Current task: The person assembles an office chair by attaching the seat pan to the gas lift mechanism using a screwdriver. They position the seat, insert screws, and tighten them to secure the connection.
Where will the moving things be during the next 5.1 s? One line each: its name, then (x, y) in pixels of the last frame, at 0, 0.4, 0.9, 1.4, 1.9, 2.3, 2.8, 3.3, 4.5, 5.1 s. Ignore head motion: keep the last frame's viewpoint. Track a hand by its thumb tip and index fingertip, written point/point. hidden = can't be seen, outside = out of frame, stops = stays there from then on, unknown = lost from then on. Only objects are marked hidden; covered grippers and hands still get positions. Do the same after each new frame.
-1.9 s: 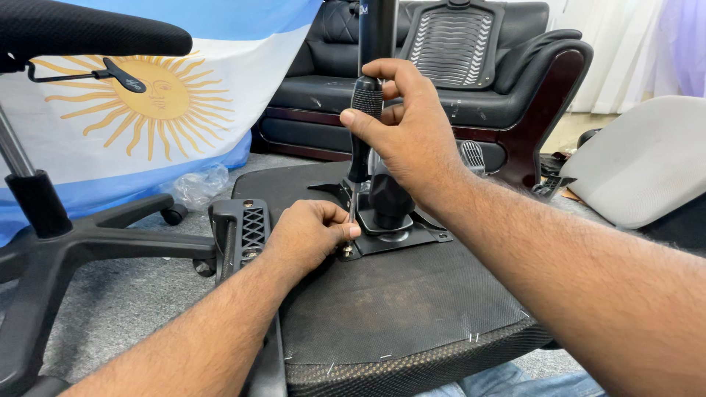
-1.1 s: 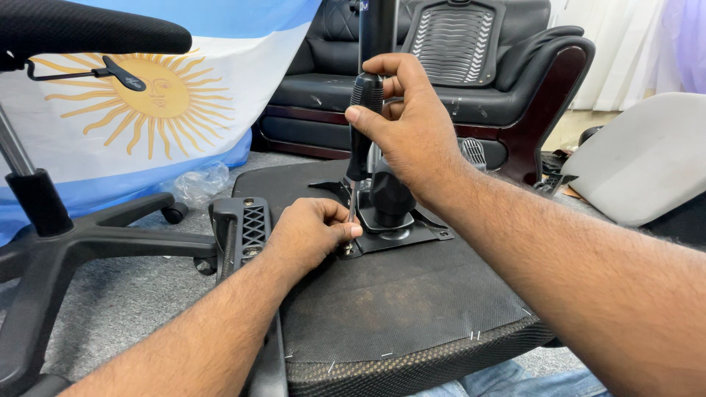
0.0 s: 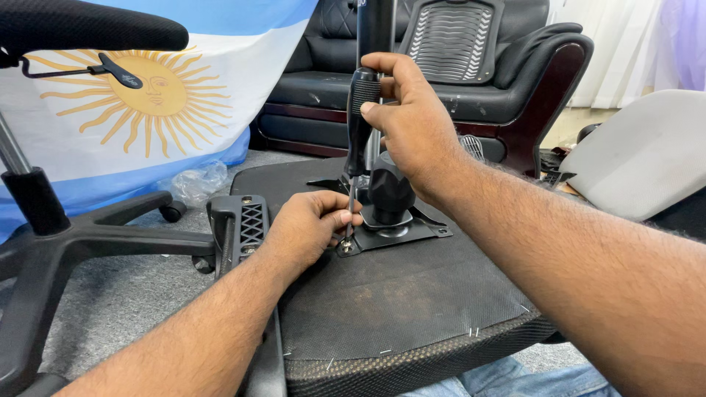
left hand: (349, 214)/(357, 209) (354, 218)/(356, 217) (353, 220)/(347, 223) (355, 222)/(345, 225) (356, 224)/(344, 226) (356, 221)/(354, 220) (355, 223)/(351, 223) (358, 227)/(348, 227) (358, 226)/(348, 225) (355, 219)/(352, 222)
right hand: (363, 110)/(365, 63) (355, 115)/(357, 63) (334, 116)/(345, 64) (342, 116)/(350, 64) (345, 113)/(349, 64) (348, 109)/(349, 62) (346, 114)/(353, 62) (340, 116)/(351, 65) (338, 113)/(348, 63) (346, 115)/(356, 60)

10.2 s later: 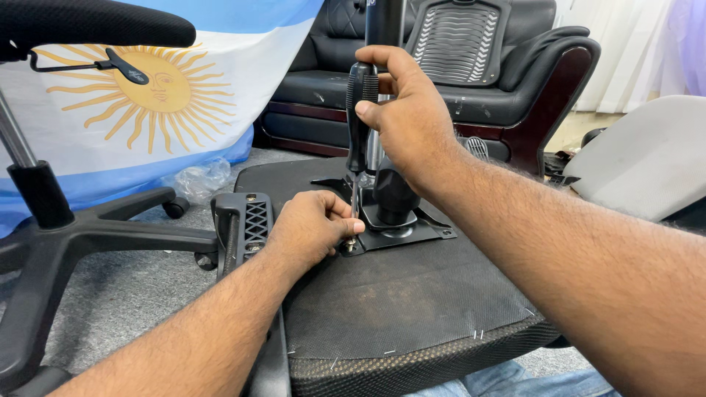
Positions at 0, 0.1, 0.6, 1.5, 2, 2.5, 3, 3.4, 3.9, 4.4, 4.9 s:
right hand: (359, 108)/(358, 57) (359, 105)/(358, 58) (357, 108)/(355, 59) (349, 113)/(362, 59) (355, 111)/(366, 56) (353, 113)/(356, 58) (354, 116)/(360, 59) (347, 120)/(360, 59) (355, 114)/(363, 57) (358, 111)/(361, 58) (346, 119)/(365, 58)

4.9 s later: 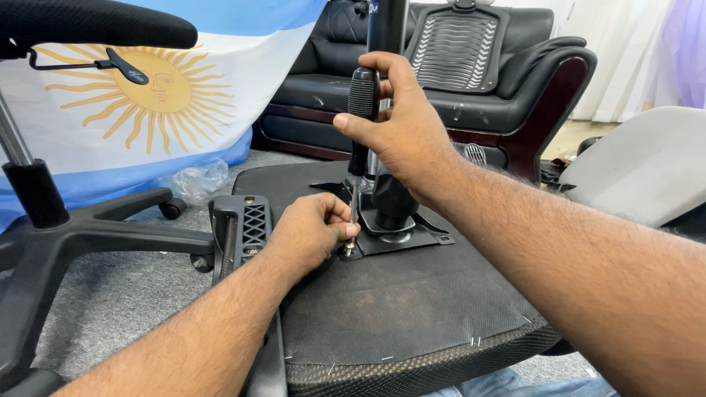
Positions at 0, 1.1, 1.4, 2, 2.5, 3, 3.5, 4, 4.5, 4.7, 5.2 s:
black-handled screwdriver: (360, 151) (360, 150) (360, 149) (361, 150) (362, 149) (362, 150) (366, 150) (368, 151) (376, 154) (392, 159) (458, 184)
small metal screw: (349, 247) (348, 246) (348, 246) (348, 246) (348, 246) (349, 246) (349, 246) (348, 248) (347, 251) (353, 250) (353, 230)
left hand: (355, 229)/(349, 228) (358, 229)/(351, 226) (357, 231)/(350, 226) (357, 228)/(352, 226) (354, 228)/(352, 225) (356, 227)/(352, 225) (354, 234)/(353, 224) (347, 243)/(354, 228) (351, 246)/(351, 234) (353, 244)/(349, 233) (351, 217)/(351, 218)
right hand: (347, 123)/(367, 63) (355, 121)/(369, 60) (363, 118)/(367, 59) (362, 118)/(371, 62) (361, 117)/(369, 62) (365, 110)/(363, 63) (362, 113)/(369, 62) (363, 114)/(376, 66) (377, 117)/(394, 70) (406, 119)/(429, 75) (500, 138)/(519, 114)

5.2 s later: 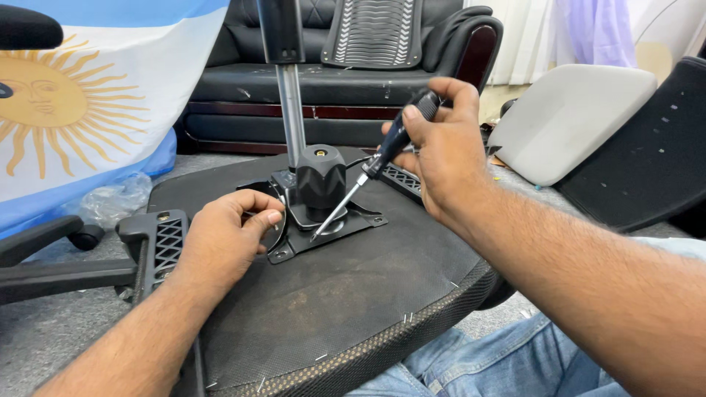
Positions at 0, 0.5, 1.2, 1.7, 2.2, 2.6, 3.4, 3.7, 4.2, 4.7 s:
black-handled screwdriver: (378, 163) (374, 233) (323, 247) (323, 247) (323, 247) (323, 247) (323, 247) (323, 247) (323, 247) (340, 235)
small metal screw: (276, 226) (340, 220) (446, 210) (490, 195) (538, 198) (565, 204) (573, 248) (573, 248) hidden hidden
left hand: (280, 212)/(282, 212) (343, 210)/(334, 214) (442, 211)/(431, 211) (486, 208)/(471, 201) (521, 219)/(511, 204) (551, 224)/(538, 212) (534, 265)/(521, 257) (535, 253)/(521, 244) (463, 157)/(452, 157) (308, 126)/(301, 114)
right hand: (414, 112)/(431, 86) (407, 194)/(403, 211) (442, 218)/(429, 212) (491, 198)/(484, 198) (535, 197)/(529, 200) (564, 205)/(557, 205) (576, 258)/(574, 258) (585, 247)/(582, 251) (530, 162)/(528, 166) (383, 220)/(382, 184)

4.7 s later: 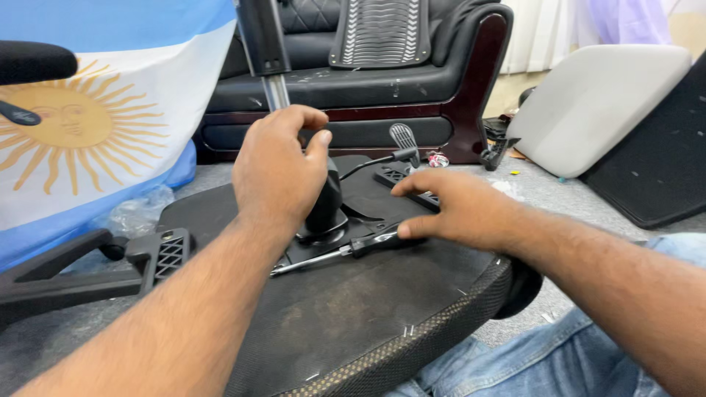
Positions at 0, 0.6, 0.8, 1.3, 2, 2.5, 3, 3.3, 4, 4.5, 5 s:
black-handled screwdriver: (362, 245) (352, 254) (354, 254) (364, 255) (376, 220) (381, 180) (386, 143) (385, 123) (368, 73) (358, 76) (359, 72)
chair base with gas lift and tilt mechanism: (321, 193) (317, 191) (316, 195) (326, 197) (326, 160) (325, 128) (327, 98) (327, 90) (327, 120) stops
left hand: (326, 143)/(319, 130) (301, 247)/(286, 223) (287, 252)/(286, 251) (305, 248)/(299, 252) (309, 227)/(309, 252) (302, 186)/(307, 204) (284, 187)/(290, 183) (306, 153)/(299, 182) (315, 131)/(262, 130) (298, 114)/(270, 106) (305, 105)/(276, 96)
right hand: (405, 231)/(402, 194) (351, 281)/(383, 251) (352, 280)/(381, 248) (363, 274)/(373, 237) (384, 240)/(408, 222) (418, 195)/(422, 183) (435, 161)/(435, 149) (425, 153)/(437, 134) (390, 100)/(397, 80) (371, 102)/(370, 75) (365, 98)/(372, 74)

